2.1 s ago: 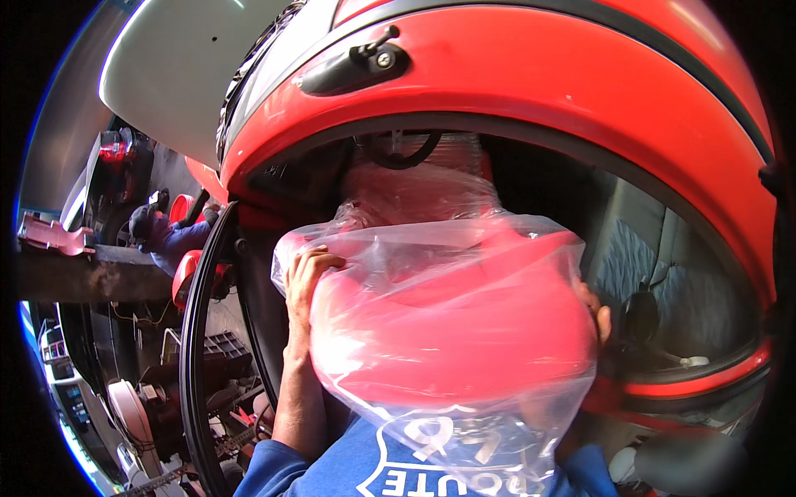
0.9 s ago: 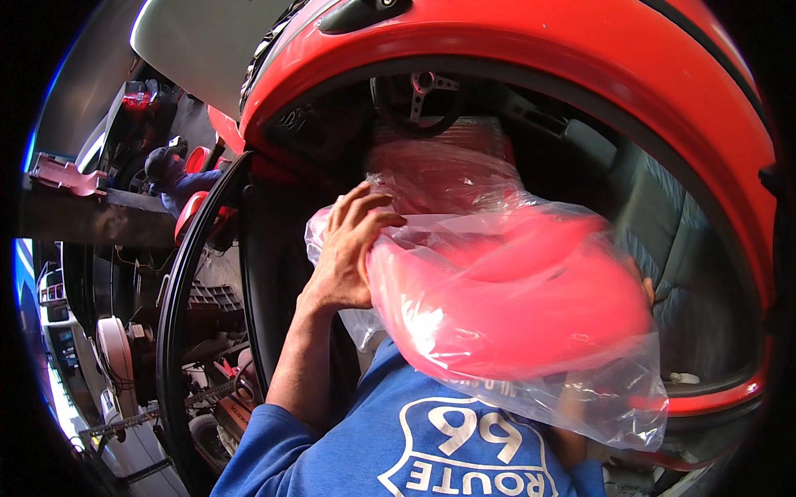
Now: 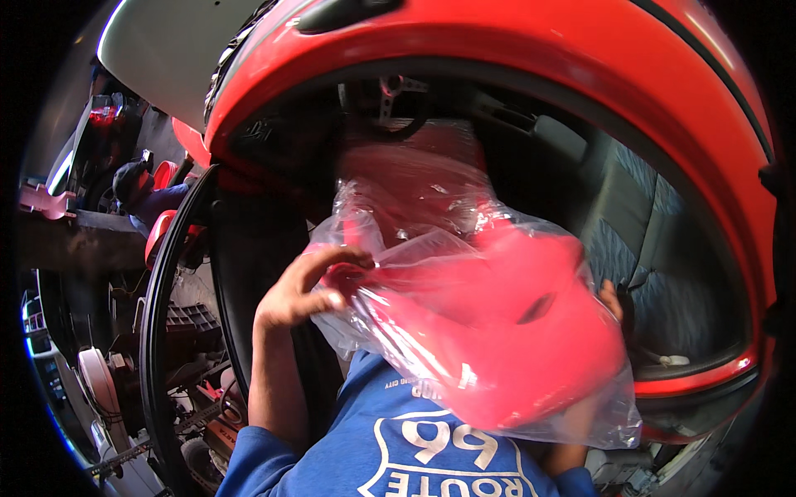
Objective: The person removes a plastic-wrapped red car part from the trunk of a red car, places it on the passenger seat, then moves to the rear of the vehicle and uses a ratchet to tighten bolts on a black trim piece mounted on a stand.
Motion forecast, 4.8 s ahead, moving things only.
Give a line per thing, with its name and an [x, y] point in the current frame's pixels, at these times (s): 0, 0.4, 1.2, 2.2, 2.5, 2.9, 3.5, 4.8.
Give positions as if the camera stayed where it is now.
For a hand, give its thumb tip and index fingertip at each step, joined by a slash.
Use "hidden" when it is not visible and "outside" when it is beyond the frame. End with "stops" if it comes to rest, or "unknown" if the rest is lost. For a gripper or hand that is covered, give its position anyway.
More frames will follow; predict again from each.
red bucket seat wrapped in clear plastic: [454, 267] [422, 245] [421, 242] [416, 241] [438, 248] [448, 234] [489, 237] [442, 219]
left hand: [338, 302]/[358, 256] [356, 230]/[358, 242] [370, 232]/[348, 205] [397, 313]/[402, 278] [405, 330]/[415, 292] [347, 318]/[365, 248] [432, 277]/[451, 248] [349, 371]/[349, 374]
right hand: [601, 307]/[629, 288] [571, 398]/[627, 367] [514, 367]/[537, 344] [428, 312]/[411, 276] [441, 325]/[438, 297] [471, 322]/[466, 255] [557, 291]/[563, 264] [601, 185]/[609, 168]

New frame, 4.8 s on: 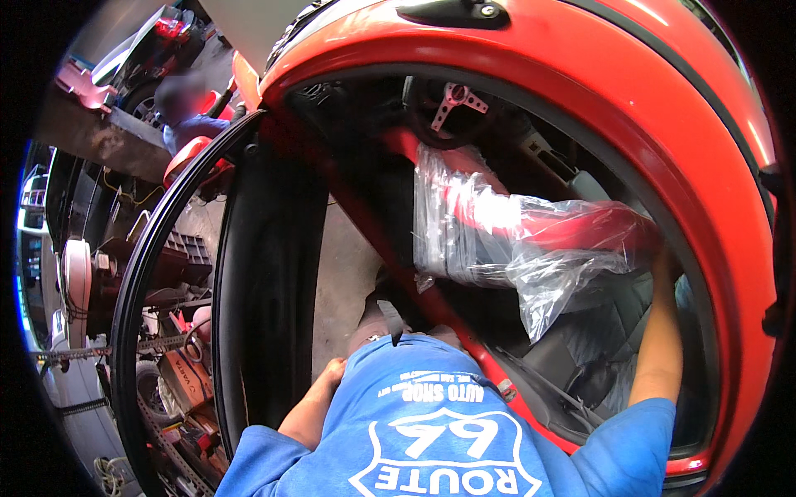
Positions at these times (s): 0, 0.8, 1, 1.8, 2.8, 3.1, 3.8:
left hand: [352, 360]/[348, 362] [391, 310]/[390, 308] [425, 250]/[406, 243] [500, 255]/[456, 243] [499, 266]/[455, 243] [498, 266]/[455, 243] unknown
right hand: [662, 243]/[672, 230] [663, 238]/[677, 222] [674, 237]/[685, 226] [677, 237]/[686, 231] [659, 247]/[675, 231] [659, 256]/[675, 233] [659, 254]/[672, 235]

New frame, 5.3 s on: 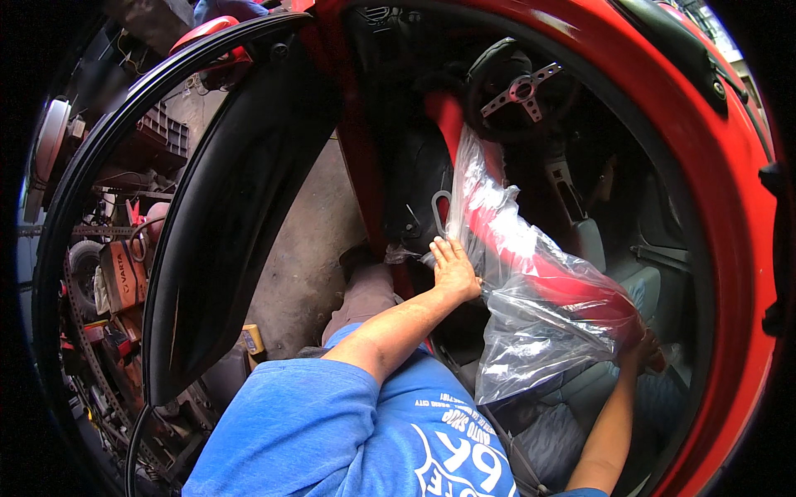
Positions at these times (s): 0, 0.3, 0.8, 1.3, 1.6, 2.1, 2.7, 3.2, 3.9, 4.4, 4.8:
red bucket seat wrapped in clear plastic: [500, 242] [496, 240] [496, 239] [480, 250] [463, 273] [498, 307] [497, 298] [503, 288] [536, 304] [558, 319] [583, 331]
left hand: [479, 281]/[447, 237] [472, 274]/[445, 234] [386, 218]/[380, 215] [421, 228]/[415, 212] [468, 217]/[497, 184] [464, 241]/[496, 222] [463, 244]/[489, 232] [461, 249]/[482, 238] [475, 245]/[477, 232] [482, 255]/[490, 244] [490, 270]/[498, 242]
right hand: [621, 341]/[649, 328] [617, 342]/[647, 327] [611, 349]/[640, 336] [597, 344]/[618, 341] [592, 351]/[614, 353] [607, 344]/[620, 359] [536, 351]/[535, 358] [542, 330]/[533, 360] [554, 338]/[540, 345] [576, 334]/[580, 352] [608, 347]/[608, 382]

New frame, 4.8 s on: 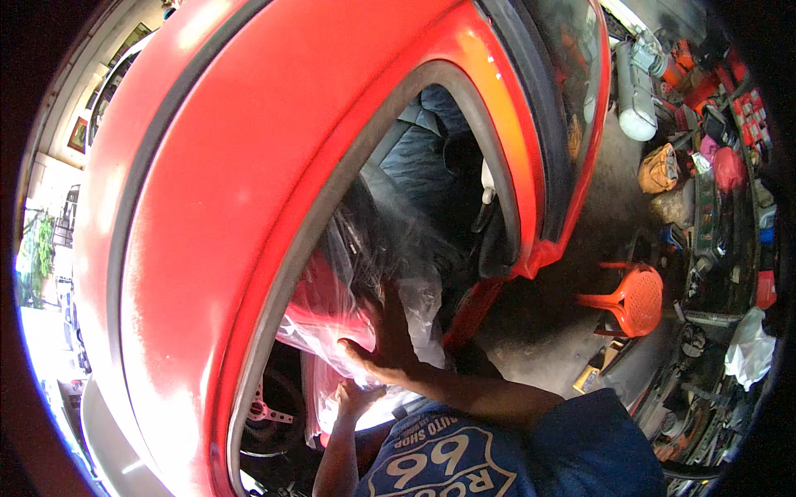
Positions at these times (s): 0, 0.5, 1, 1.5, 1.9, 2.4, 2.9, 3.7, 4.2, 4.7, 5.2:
red bucket seat wrapped in clear plastic: [354, 335] [372, 295] [384, 283] [358, 296] [349, 305] [361, 308] [351, 312] [348, 298] [336, 311] [333, 328] [328, 332]
left hand: [384, 391]/[364, 385] [391, 343]/[371, 336] [380, 292]/[360, 296] [371, 322]/[340, 315] [375, 343]/[343, 323] [395, 324]/[355, 313] [373, 361]/[346, 341] [441, 381]/[435, 381] [450, 439]/[451, 436] [449, 459]/[440, 467] [368, 370]/[344, 367]
right hand: [342, 343]/[363, 289] [370, 317]/[373, 269] [406, 330]/[400, 292] [499, 306]/[500, 286] [508, 238]/[568, 188] [502, 229]/[560, 179] [453, 316]/[455, 281] [456, 328]/[440, 309] [408, 315]/[380, 299] [405, 390]/[381, 384] [419, 314]/[377, 314]

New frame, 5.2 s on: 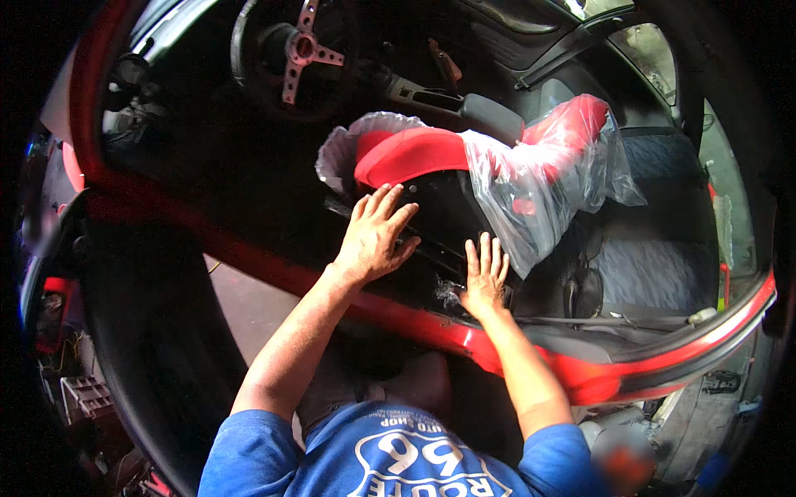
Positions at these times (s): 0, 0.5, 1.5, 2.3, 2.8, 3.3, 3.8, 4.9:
red bucket seat wrapped in clear plastic: [473, 180] [446, 205] [449, 146] [447, 126] [452, 123] [465, 154] [476, 132] [453, 114]
left hand: [412, 240]/[414, 205] [416, 224]/[413, 195] [375, 130]/[374, 112] [382, 135]/[383, 110] [343, 211]/[334, 202] [396, 229]/[388, 228] [411, 208]/[411, 216] [307, 150]/[311, 141]
right hand: [459, 286]/[472, 239] [453, 256]/[478, 237] [474, 196]/[480, 177] [452, 175]/[476, 140] [447, 167]/[468, 133] [432, 187]/[452, 151] [457, 164]/[471, 135] [472, 168]/[489, 136]

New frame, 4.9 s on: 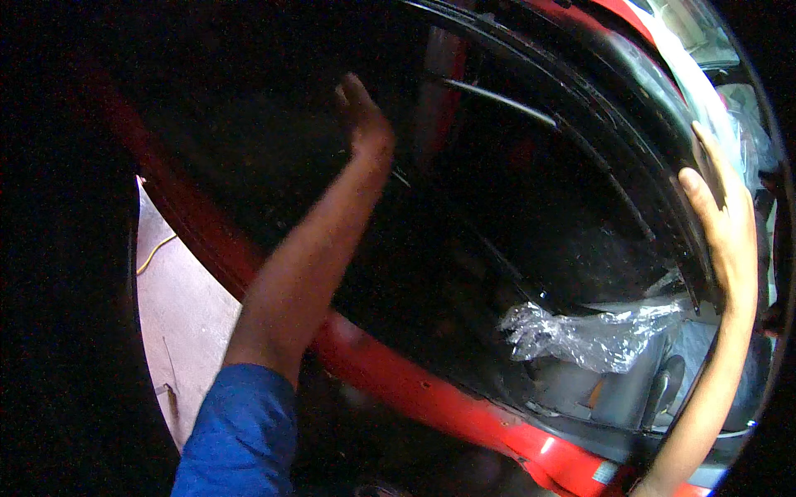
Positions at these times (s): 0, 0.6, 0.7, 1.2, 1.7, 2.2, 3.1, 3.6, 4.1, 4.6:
red bucket seat wrapped in clear plastic: [616, 87] [608, 94] [612, 97] [631, 123] [642, 159] [636, 153] [634, 112] [636, 98] [643, 98] [675, 137]
left hand: [348, 84]/[357, 82] [378, 31]/[424, 66] [376, 31]/[417, 68] [405, 51]/[401, 55] [368, 32]/[382, 51] [367, 27]/[380, 45] [370, 37]/[382, 55] [369, 41]/[379, 56] [367, 46]/[379, 66] [383, 143]/[393, 158]
right hand: [687, 174]/[702, 130] [700, 199]/[713, 145] [705, 209]/[718, 156] [696, 199]/[717, 153] [691, 195]/[713, 150] [691, 201]/[712, 158] [684, 185]/[707, 150] [682, 186]/[711, 146] [680, 182]/[710, 156] [677, 175]/[702, 153]

